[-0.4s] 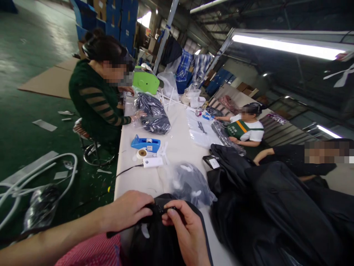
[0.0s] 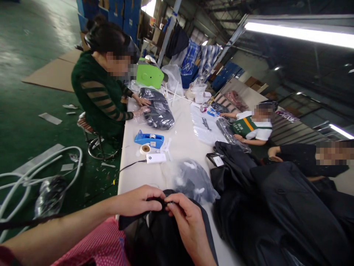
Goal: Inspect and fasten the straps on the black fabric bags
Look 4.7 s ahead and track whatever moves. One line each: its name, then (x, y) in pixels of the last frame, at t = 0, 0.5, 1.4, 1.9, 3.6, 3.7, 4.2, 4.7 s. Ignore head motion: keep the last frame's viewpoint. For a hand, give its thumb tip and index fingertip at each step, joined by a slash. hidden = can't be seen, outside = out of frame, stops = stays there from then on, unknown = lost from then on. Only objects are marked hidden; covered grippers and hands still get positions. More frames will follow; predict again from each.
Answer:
black fabric bag: (163, 236) (165, 232) (167, 233) (170, 237) (184, 254) (184, 256) outside outside
folded black strap: (136, 214) (145, 198) (153, 195) (160, 196) (143, 194) (152, 194) (192, 258) hidden
left hand: (162, 209)/(167, 210) (165, 192)/(165, 200) (163, 212)/(164, 213) (165, 207)/(165, 211) (149, 195)/(148, 192) (159, 197)/(158, 193) (179, 250)/outside (195, 246)/(197, 255)
right hand: (170, 204)/(163, 204) (166, 187)/(160, 189) (173, 204)/(168, 203) (174, 204)/(169, 205) outside/(187, 252) outside/(195, 240) outside/(221, 248) outside/(224, 252)

